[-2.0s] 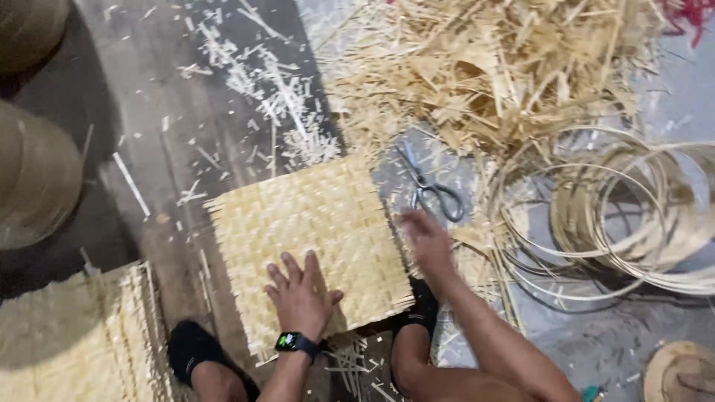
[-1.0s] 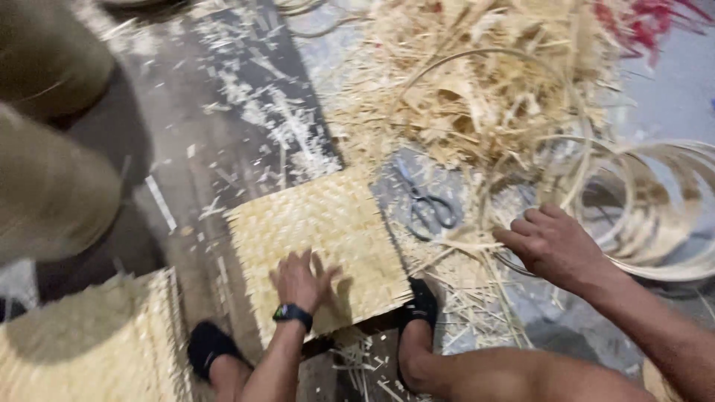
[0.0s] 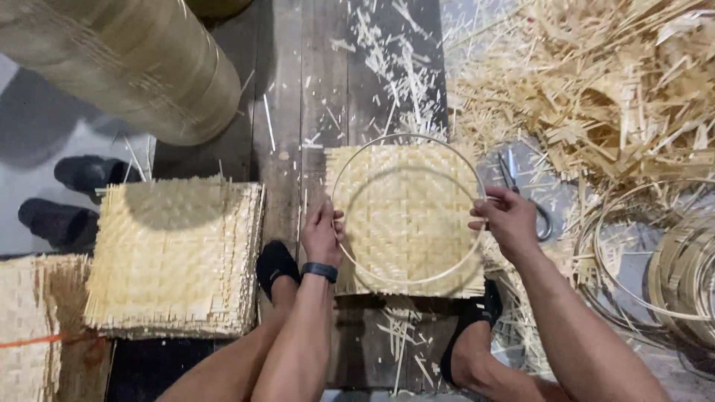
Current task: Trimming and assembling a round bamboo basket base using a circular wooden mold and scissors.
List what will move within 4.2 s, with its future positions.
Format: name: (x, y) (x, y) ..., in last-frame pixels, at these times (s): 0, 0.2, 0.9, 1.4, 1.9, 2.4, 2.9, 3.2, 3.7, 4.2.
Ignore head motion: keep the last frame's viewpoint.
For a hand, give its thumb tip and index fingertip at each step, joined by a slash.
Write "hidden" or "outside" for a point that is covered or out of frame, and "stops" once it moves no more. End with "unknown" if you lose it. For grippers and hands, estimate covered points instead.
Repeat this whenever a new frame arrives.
thin bamboo hoop: (408, 209) (403, 219) (409, 216) (409, 220) (413, 216) (421, 215) (410, 217) (412, 221) (409, 221) (410, 227)
woven bamboo mat: (404, 220) (404, 220) (404, 220) (404, 220) (408, 201) (418, 195) (414, 199) (416, 206) (415, 207) (409, 216)
left hand: (327, 203)/(328, 199) (336, 217)/(330, 206) (342, 223)/(334, 218) (343, 226)/(338, 222) (393, 174)/(388, 158) (408, 148)/(408, 144) (404, 155)/(395, 168) (403, 152)/(396, 164) (388, 153)/(388, 145) (340, 189)/(339, 202)
right hand: (478, 202)/(481, 190) (466, 215)/(474, 202) (474, 209)/(481, 205) (474, 209)/(481, 205) (392, 272)/(403, 222) (404, 234)/(406, 215) (429, 152)/(429, 153) (455, 166)/(452, 179) (409, 136)/(404, 136) (347, 178)/(384, 180)

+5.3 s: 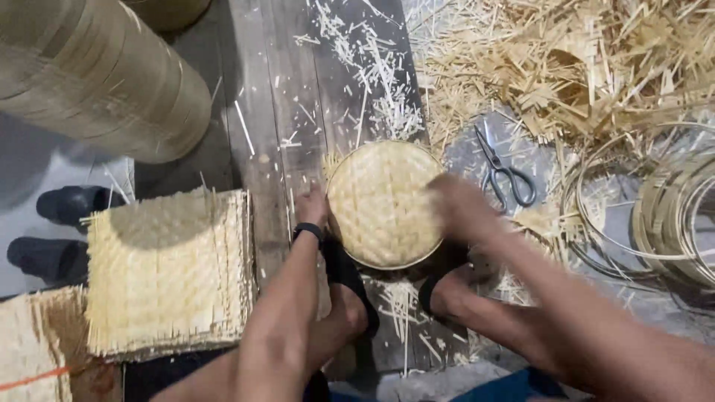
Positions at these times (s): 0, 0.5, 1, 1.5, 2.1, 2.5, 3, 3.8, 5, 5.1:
thin bamboo hoop: (387, 205) (393, 211) (407, 200) (406, 206) (409, 194) (405, 198) (410, 198) (418, 210) (411, 212) (410, 219)
woven bamboo mat: (387, 205) (393, 210) (407, 198) (406, 208) (409, 194) (407, 201) (411, 200) (417, 212) (410, 210) (409, 218)
round wooden mold: hidden hidden (407, 198) (406, 205) (409, 193) (405, 197) (410, 198) (418, 209) (411, 211) (410, 218)
metal scissors: (498, 170) (498, 170) (498, 170) (510, 167) (510, 196) (476, 200) (475, 182) (485, 183) (480, 176) (462, 174)
left hand: (316, 180)/(316, 200) (319, 189)/(324, 203) (304, 182)/(332, 178) (421, 197)/(382, 174) (446, 207)/(420, 166) (439, 213)/(428, 174) (439, 219)/(431, 177) (433, 241)/(448, 203) (437, 247)/(422, 202) (436, 249)/(421, 204)
right hand: (436, 209)/(429, 193) (456, 189)/(460, 198) (491, 159)/(472, 167) (498, 194)/(511, 185) (510, 228)/(518, 217) (477, 215)/(492, 206) (482, 195)/(498, 194) (489, 190)/(513, 179) (482, 186)/(495, 175) (474, 181)/(489, 172)

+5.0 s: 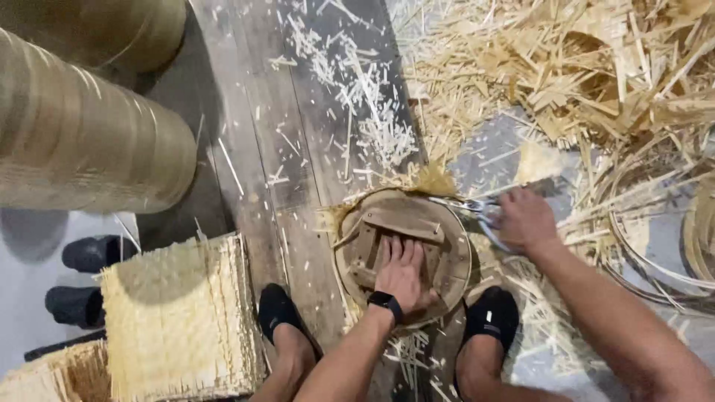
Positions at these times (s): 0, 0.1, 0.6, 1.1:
metal scissors: (478, 209) (457, 209) (467, 210) (471, 216)
left hand: (435, 297)/(415, 245) (435, 297)/(415, 246) (409, 299)/(421, 263) (410, 308)/(415, 258)

